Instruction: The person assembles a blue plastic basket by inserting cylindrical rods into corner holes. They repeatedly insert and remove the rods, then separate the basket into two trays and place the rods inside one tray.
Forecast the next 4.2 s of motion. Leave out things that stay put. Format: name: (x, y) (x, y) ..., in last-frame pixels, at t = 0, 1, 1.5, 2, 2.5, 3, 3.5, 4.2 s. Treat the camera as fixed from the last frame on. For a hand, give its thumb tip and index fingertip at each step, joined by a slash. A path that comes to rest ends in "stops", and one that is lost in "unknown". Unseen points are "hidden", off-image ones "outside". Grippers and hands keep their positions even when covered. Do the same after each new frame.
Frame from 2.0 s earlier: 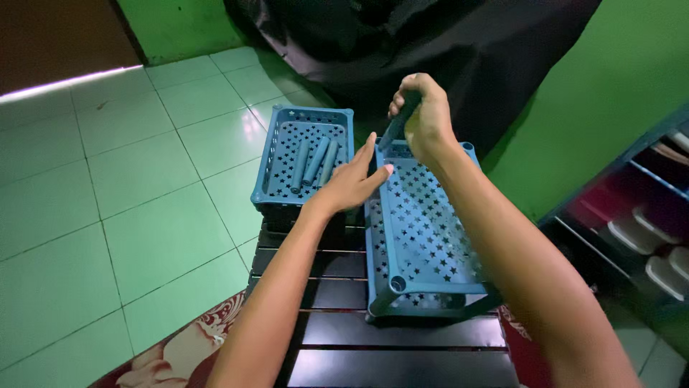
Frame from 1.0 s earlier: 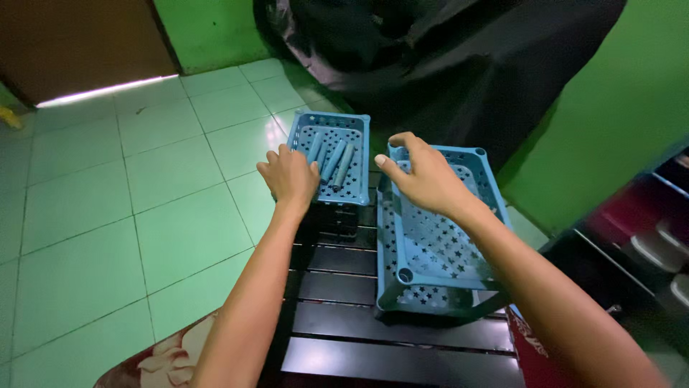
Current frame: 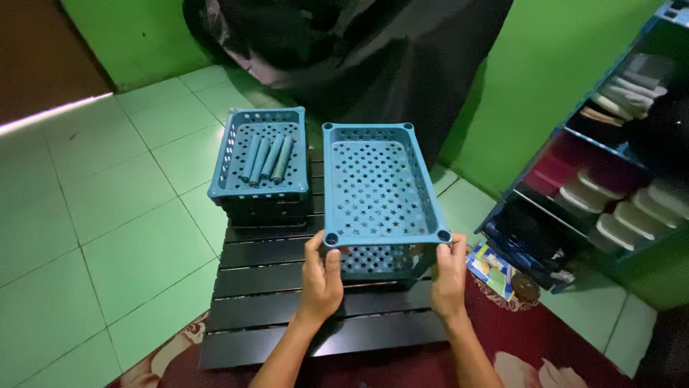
blue perforated tray: (377, 185) (377, 180) (378, 165) (412, 151) (397, 130) (387, 136) (380, 145) (384, 147)
blue perforated tray with corner posts: (374, 235) (371, 228) (368, 219) (376, 218) (375, 206) (375, 209) (385, 219) (395, 218)
blue plastic rod: hidden hidden hidden (333, 141) (329, 143) (318, 151) (317, 161) (314, 158)
left hand: (334, 252)/(327, 231) (326, 242)/(320, 226) (343, 223)/(334, 203) (356, 224)/(351, 199) (346, 181)/(337, 168) (344, 186)/(339, 177) (341, 205)/(343, 192) (361, 181)/(369, 161)
right hand: (443, 246)/(436, 239) (430, 241)/(435, 231) (443, 211)/(446, 206) (482, 182)/(475, 186) (443, 136)/(484, 126) (341, 133)/(348, 123) (346, 175)/(339, 191) (374, 175)/(350, 202)

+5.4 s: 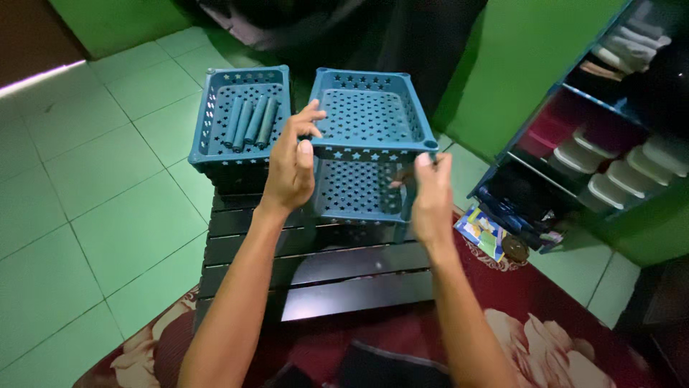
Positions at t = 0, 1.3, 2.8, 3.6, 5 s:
blue perforated tray: (368, 112) (400, 131) (427, 141) (433, 125) (385, 135)
blue perforated tray with corner posts: (361, 185) (423, 186) (408, 218) (411, 201) (369, 176)
left hand: (306, 138)/(315, 135) (398, 179)/(395, 162) (481, 158)/(474, 144) (463, 159)/(460, 139) (432, 196)/(414, 192)
right hand: (429, 157)/(424, 161) (365, 211)/(387, 199) (523, 164)/(510, 183) (481, 183)/(491, 191) (381, 200)/(412, 188)

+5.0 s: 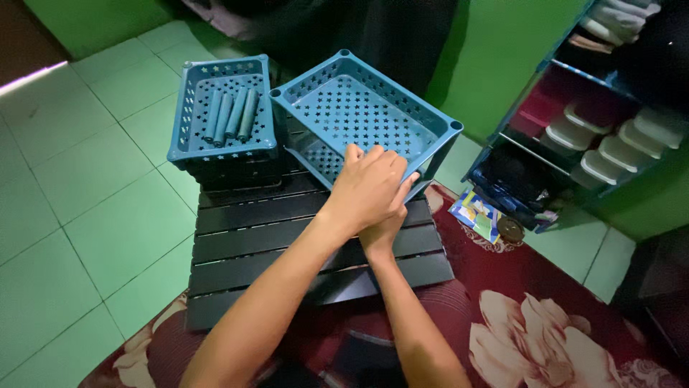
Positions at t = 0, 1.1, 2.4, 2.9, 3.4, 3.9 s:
blue perforated tray: (364, 119) (379, 113) (358, 112) (361, 103) (354, 115) (354, 117)
blue perforated tray with corner posts: (350, 162) (366, 158) (344, 185) (340, 175) (347, 182) (347, 181)
blue plastic rod: (439, 157) (448, 163) hidden hidden (398, 195) (398, 196)
left hand: (413, 179)/(395, 175) (398, 181)/(379, 146) (329, 177)/(306, 154) (319, 167)/(317, 159) (302, 177)/(299, 164) (299, 174)/(295, 159)
right hand: (365, 186)/(395, 172) (360, 181)/(375, 182) (326, 144)/(337, 124) (324, 144)/(339, 127) (426, 166)/(431, 153) (401, 185)/(404, 178)

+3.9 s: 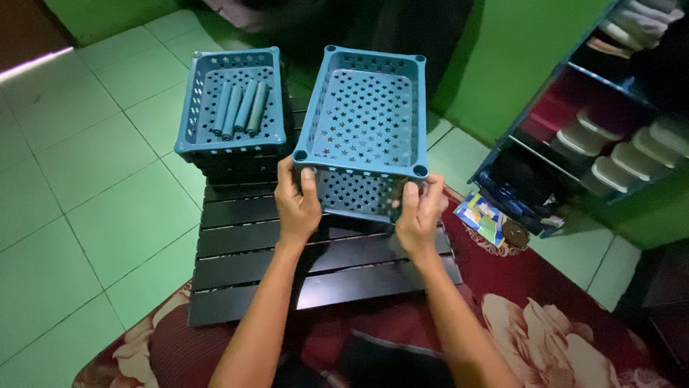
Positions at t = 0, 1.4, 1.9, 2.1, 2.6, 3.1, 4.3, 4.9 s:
blue perforated tray: (366, 113) (370, 114) (363, 108) (362, 111) (361, 106) (364, 105) (375, 124) (398, 113)
blue perforated tray with corner posts: (357, 178) (358, 179) (354, 176) (355, 176) (355, 173) (355, 174) (363, 173) (390, 176)
blue plastic rod: (409, 194) hidden hidden hidden (403, 192) (405, 191) (366, 215) (329, 187)
left hand: (309, 170)/(305, 155) (307, 171)/(302, 156) (301, 165)/(297, 151) (301, 164)/(297, 151) (305, 166)/(297, 150) (310, 164)/(308, 162) (377, 213)/(353, 188) (331, 175)/(323, 156)
right hand: (412, 183)/(414, 176) (410, 180)/(407, 184) (419, 180)/(400, 173) (419, 183)/(401, 170) (413, 128)/(398, 121) (422, 124)/(402, 126) (473, 129)/(489, 110) (488, 143)/(491, 137)

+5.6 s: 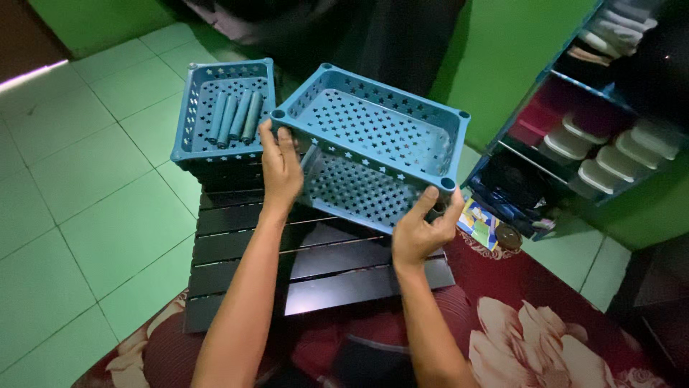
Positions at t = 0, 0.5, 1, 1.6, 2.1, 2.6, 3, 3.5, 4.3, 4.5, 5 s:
blue perforated tray: (371, 127) (370, 128) (369, 128) (369, 125) (376, 139) (381, 119) (375, 119) (373, 113) (196, 70) (192, 77) (236, 82)
blue perforated tray with corner posts: (366, 183) (365, 185) (365, 186) (363, 194) (358, 202) (365, 186) (356, 185) (349, 188) (339, 175) (327, 175) (326, 180)
blue plastic rod: (308, 160) (325, 178) (340, 195) (305, 176) stops
left hand: (283, 130)/(283, 118) (283, 133)/(281, 124) (280, 137)/(276, 125) (348, 136)/(296, 114) (334, 144)/(305, 113) (341, 133)/(336, 114) (338, 137)/(343, 113) (332, 133)/(336, 105) (146, 105)/(141, 76) (145, 106)/(146, 103) (181, 108)/(187, 109)
right hand: (432, 187)/(447, 181) (440, 200)/(442, 187) (439, 199)/(442, 186) (439, 212)/(438, 194) (469, 165)/(468, 151) (440, 177)/(451, 174) (436, 177)/(447, 170) (433, 173)/(447, 168) (425, 175)/(428, 163) (418, 194)/(426, 184) (381, 201)/(373, 192)

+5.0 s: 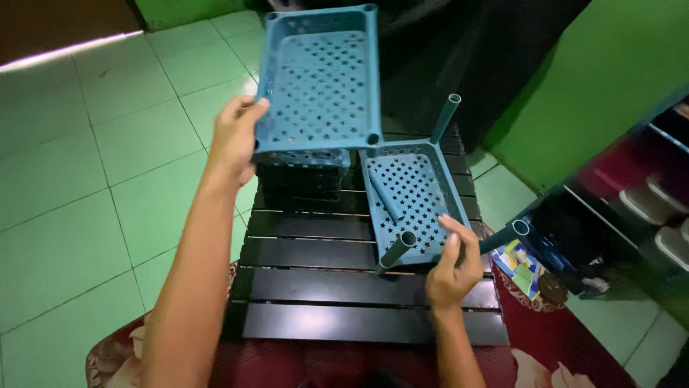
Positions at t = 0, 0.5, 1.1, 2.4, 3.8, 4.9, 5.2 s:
blue perforated tray: (319, 82) (432, 114) (590, 111) (433, 145) (418, 147) stops
blue perforated tray with corner posts: (415, 202) (415, 202) (415, 200) (374, 259) (391, 256) (393, 261) (393, 261)
blue plastic rod: (384, 195) (384, 195) (384, 195) (384, 195) (384, 195) (380, 185) (343, 180)
left hand: (265, 102)/(268, 103) (344, 136)/(356, 131) (377, 229)/(367, 210) (319, 275)/(323, 254) (340, 271)/(339, 274) (338, 223)/(339, 217) (356, 192)/(356, 189)
right hand: (456, 234)/(447, 222) (487, 173)/(463, 171) (638, 176)/(601, 170) (476, 172)/(470, 174) (523, 260)/(500, 257) (387, 202)/(380, 195) (365, 207)/(362, 206)

